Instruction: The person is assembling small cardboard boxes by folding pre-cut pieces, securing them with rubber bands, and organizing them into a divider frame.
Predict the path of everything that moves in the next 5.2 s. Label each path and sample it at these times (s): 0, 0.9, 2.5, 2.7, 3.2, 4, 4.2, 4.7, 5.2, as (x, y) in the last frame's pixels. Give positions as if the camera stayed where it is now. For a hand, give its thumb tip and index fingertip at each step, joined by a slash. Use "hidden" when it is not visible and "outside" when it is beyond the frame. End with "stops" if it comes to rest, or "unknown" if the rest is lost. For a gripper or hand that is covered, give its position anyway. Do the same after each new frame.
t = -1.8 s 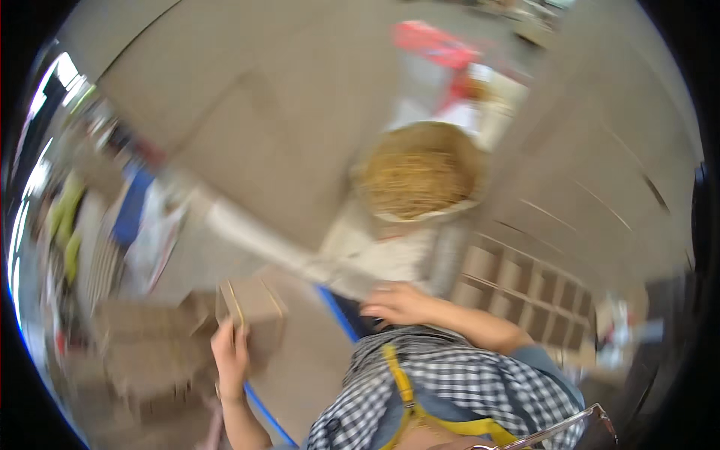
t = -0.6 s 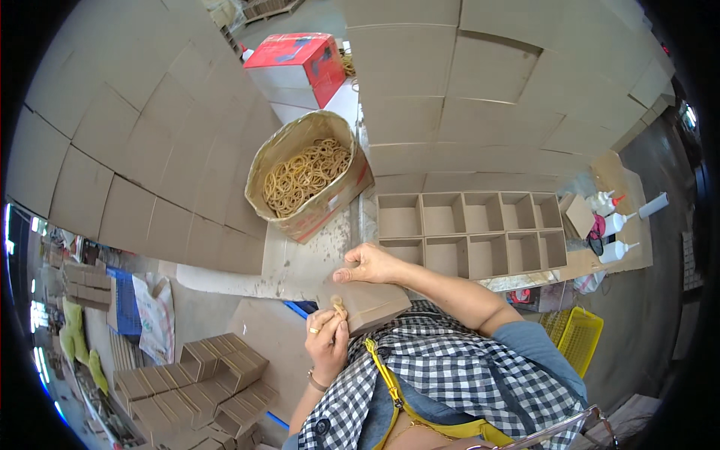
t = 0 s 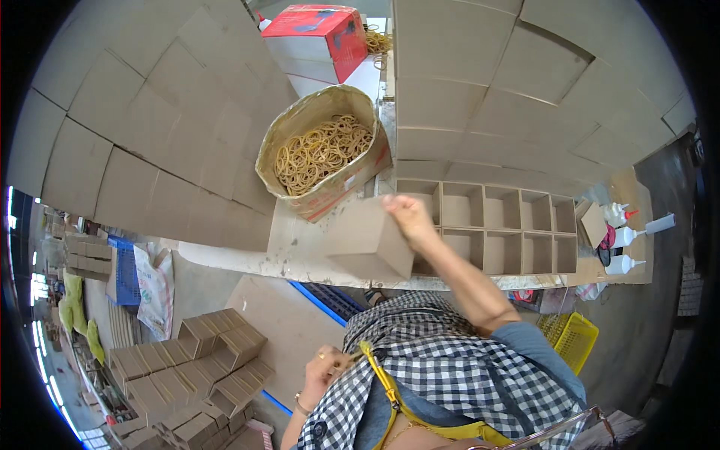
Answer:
small cardboard box: (371, 238) (327, 252) stops
row of five cardboard boxes: (495, 253) (495, 253) (497, 269) (530, 231) hidden outside outside outside outside
left hand: (351, 362)/(348, 359) (292, 132)/(292, 127) (431, 270)/(423, 276) (445, 252)/(453, 202) unknown
right hand: (385, 196)/(381, 209) (339, 283)/(331, 272) (559, 275)/(564, 269) (626, 262)/(637, 244) unknown

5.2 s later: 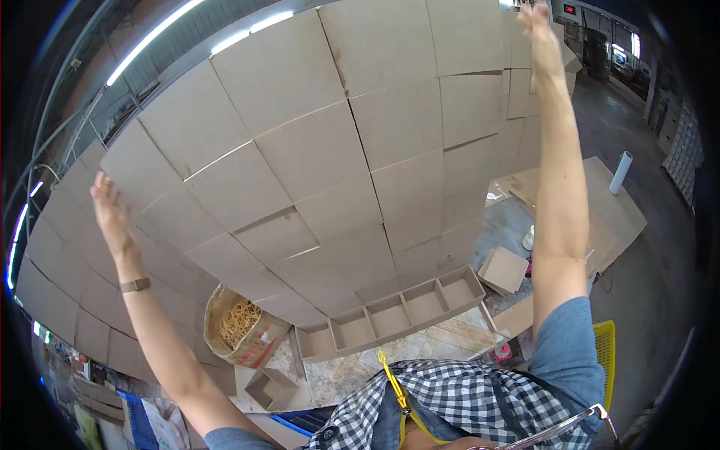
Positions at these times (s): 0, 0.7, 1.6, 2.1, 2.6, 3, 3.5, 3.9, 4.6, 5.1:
small cardboard box: (271, 389) (271, 389) (271, 389) (271, 389) (271, 389) (271, 389) (271, 389) (268, 386) (393, 352) (446, 331)
left hand: (93, 185)/(105, 169) (131, 192)/(152, 178) (149, 178)/(161, 165) (268, 372)/(269, 367) outside outside outside outside outside outside
right hand: (529, 5)/(515, 5) (518, 29)/(480, 33) unknown

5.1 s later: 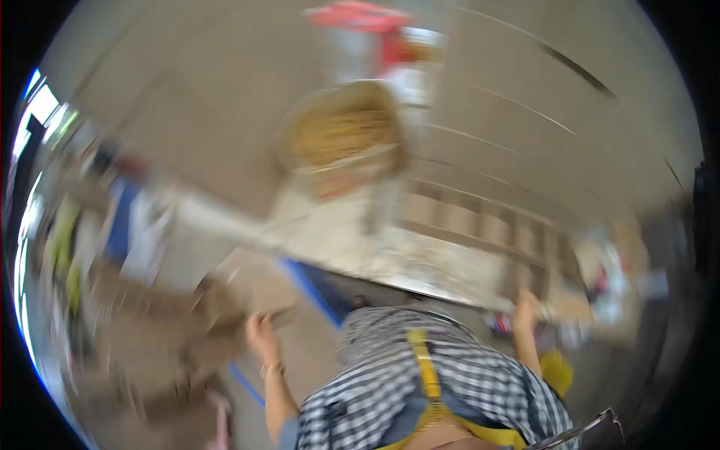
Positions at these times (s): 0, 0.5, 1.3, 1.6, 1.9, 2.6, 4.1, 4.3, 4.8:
small cardboard box: (525, 281) (529, 287) (539, 283) stops
small cardboard box: (268, 304) (345, 284) (402, 288) (434, 303) (393, 290) (370, 265) (510, 260) stops
left hand: (269, 318)/(267, 315) (328, 303)/(324, 296) (379, 302)/(383, 291) (412, 287)/(416, 272) (352, 277)/(348, 269) (359, 294)/(347, 277) (317, 137)/(317, 131) (318, 159)/(319, 152) (460, 255)/(463, 249)
right hand: (518, 299)/(519, 295) (524, 309)/(529, 292) (519, 298)/(536, 278) (426, 272)/(415, 260) (376, 272)/(367, 266) (362, 233)/(375, 238) (506, 279)/(505, 275) (508, 279)/(506, 275) (543, 283)/(546, 290)

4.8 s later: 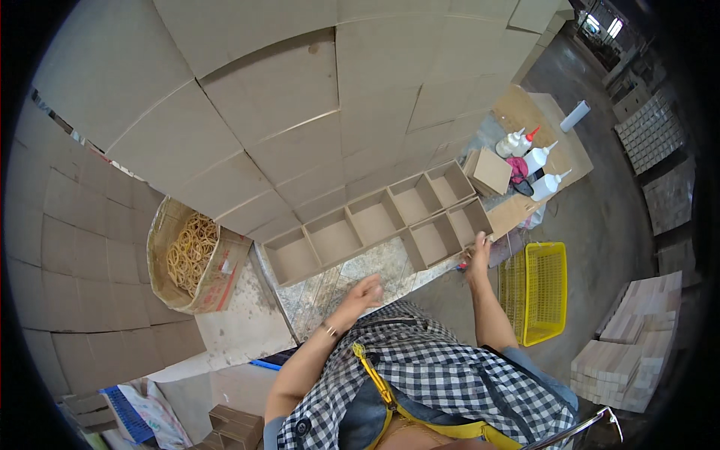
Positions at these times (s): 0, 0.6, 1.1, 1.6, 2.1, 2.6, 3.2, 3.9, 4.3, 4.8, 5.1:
small cardboard box: outside outside outside outside outside outside (240, 396) (291, 351) (308, 339) (297, 346) (305, 331)
left hand: (379, 288)/(379, 276) (423, 257)/(428, 250) (326, 295)/(328, 285) outside outside outside (222, 372)/(232, 366) (260, 347)/(260, 347) (273, 317)/(277, 315) (272, 310)/(279, 309) (239, 323)/(247, 326)
right hand: (476, 235)/(484, 233) (452, 236)/(450, 237) (431, 261)/(426, 266) (308, 322)/(302, 318) (313, 326)/(310, 326) (305, 342)/(301, 337) (219, 373)/(231, 356) (246, 339)/(247, 317) (273, 323)/(286, 311) (264, 336)/(255, 314) (287, 327)/(301, 308)

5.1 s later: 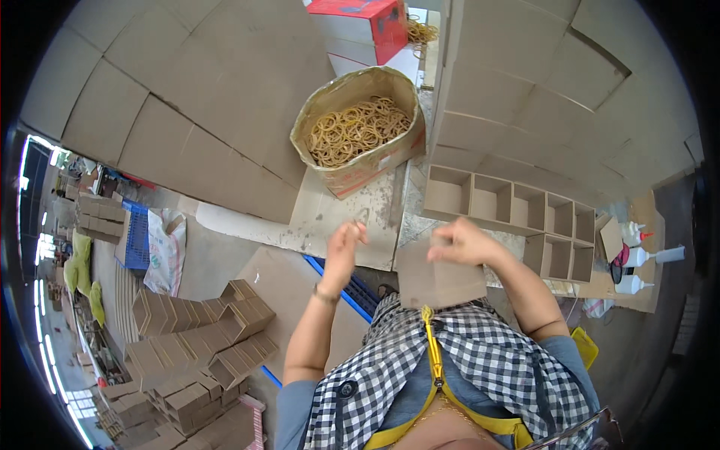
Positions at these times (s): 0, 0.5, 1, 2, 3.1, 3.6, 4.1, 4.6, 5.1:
small cardboard box: (441, 272) (458, 265) (516, 258) hidden hidden hidden hidden (512, 242) (512, 242)
small cardboard box: (150, 312) (150, 312) (150, 312) (150, 312) (149, 319) (137, 299) (302, 260) (328, 290) (266, 309)
small cardboard box: (178, 315) (178, 315) (178, 315) (178, 315) (178, 315) (170, 294) (382, 273) (420, 288) (422, 269)
left hand: (356, 230)/(361, 237) (424, 298)/(426, 293) (321, 133)/(325, 128) (222, 272)/(217, 260) (160, 316)/(157, 316) (152, 301)/(147, 299) (274, 275)/(277, 267) (307, 323)/(305, 315) (267, 332)/(263, 327)
right hand: (423, 259)/(439, 251) (455, 244)/(466, 246) (503, 282)/(513, 280) (453, 265)/(455, 255) (400, 271)/(396, 267) (399, 272)/(400, 268) (297, 218)/(293, 204) (342, 249)/(339, 228) (384, 218)/(363, 213)

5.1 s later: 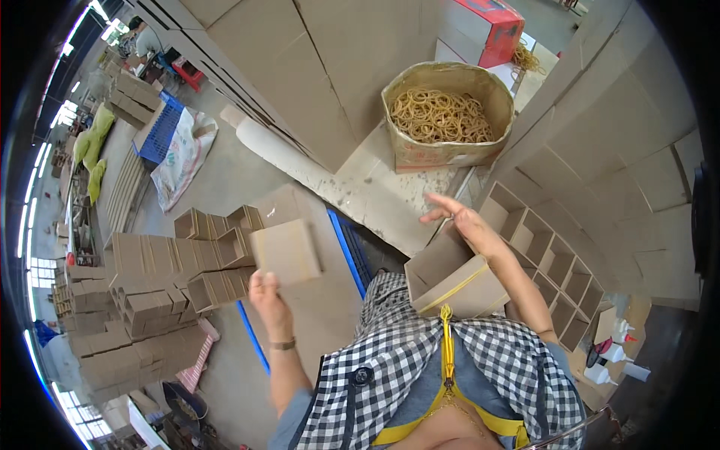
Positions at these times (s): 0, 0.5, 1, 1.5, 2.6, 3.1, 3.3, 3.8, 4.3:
small cardboard box: (286, 253) (396, 197) (396, 197) (396, 197) (396, 197) (396, 197) (389, 192) (383, 193) (399, 203)
small cardboard box: (456, 278) (501, 264) (487, 266) (557, 276) (491, 284) (510, 266) (503, 264) (511, 263) (516, 259)
left hand: (276, 277)/(273, 270) (407, 232)/(407, 213) (447, 292)/(438, 258) (424, 246)/(413, 248) (445, 128)/(443, 131) (409, 156)/(413, 148) (402, 212)/(404, 201) (392, 212)/(389, 209) (401, 227)/(396, 219)
right hand: (458, 218)/(432, 202) (564, 268)/(540, 259) (555, 232)/(518, 257) (606, 259)/(573, 246) (503, 264)/(488, 259) (474, 287)/(484, 298) (460, 294)/(473, 299) (483, 297)/(489, 297) (486, 294)/(492, 295)

